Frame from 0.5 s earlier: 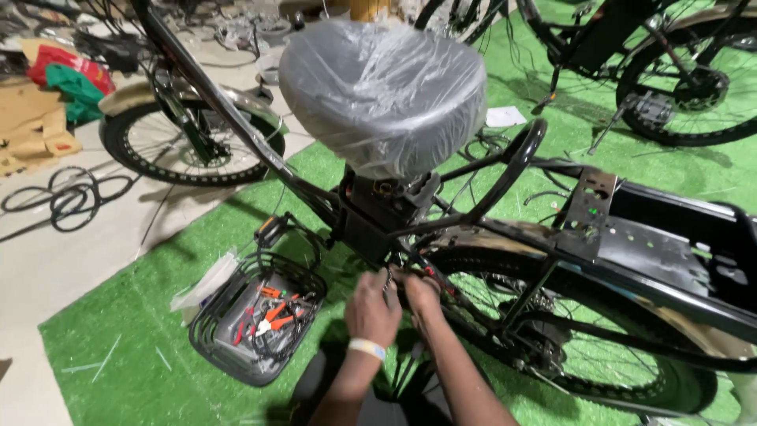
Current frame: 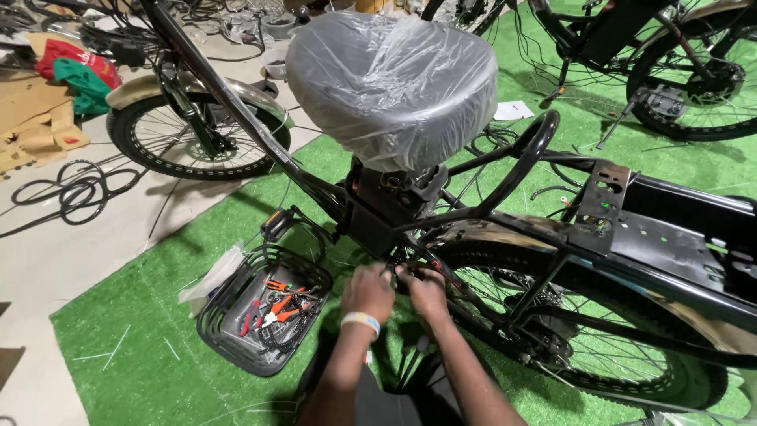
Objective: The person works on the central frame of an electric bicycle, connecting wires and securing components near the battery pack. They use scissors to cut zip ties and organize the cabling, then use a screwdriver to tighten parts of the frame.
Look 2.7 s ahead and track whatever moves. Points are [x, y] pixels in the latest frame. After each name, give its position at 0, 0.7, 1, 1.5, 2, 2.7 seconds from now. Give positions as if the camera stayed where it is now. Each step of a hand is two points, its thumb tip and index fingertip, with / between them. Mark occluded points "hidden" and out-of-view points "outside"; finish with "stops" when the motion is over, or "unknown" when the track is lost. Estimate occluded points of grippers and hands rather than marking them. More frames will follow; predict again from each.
black cable with spiral wrap: [392, 272] [388, 277] [387, 289] [391, 279] [394, 274] [400, 276]
left hand: [390, 279]/[387, 276] [391, 285]/[383, 284] [386, 308]/[384, 311] [384, 270]/[381, 265] [397, 288]/[396, 279] [395, 275]/[394, 270]
right hand: [393, 268]/[402, 271] [394, 270]/[396, 270] [391, 273]/[384, 280] [390, 265]/[392, 269] [398, 267]/[400, 265] [401, 273]/[406, 270]

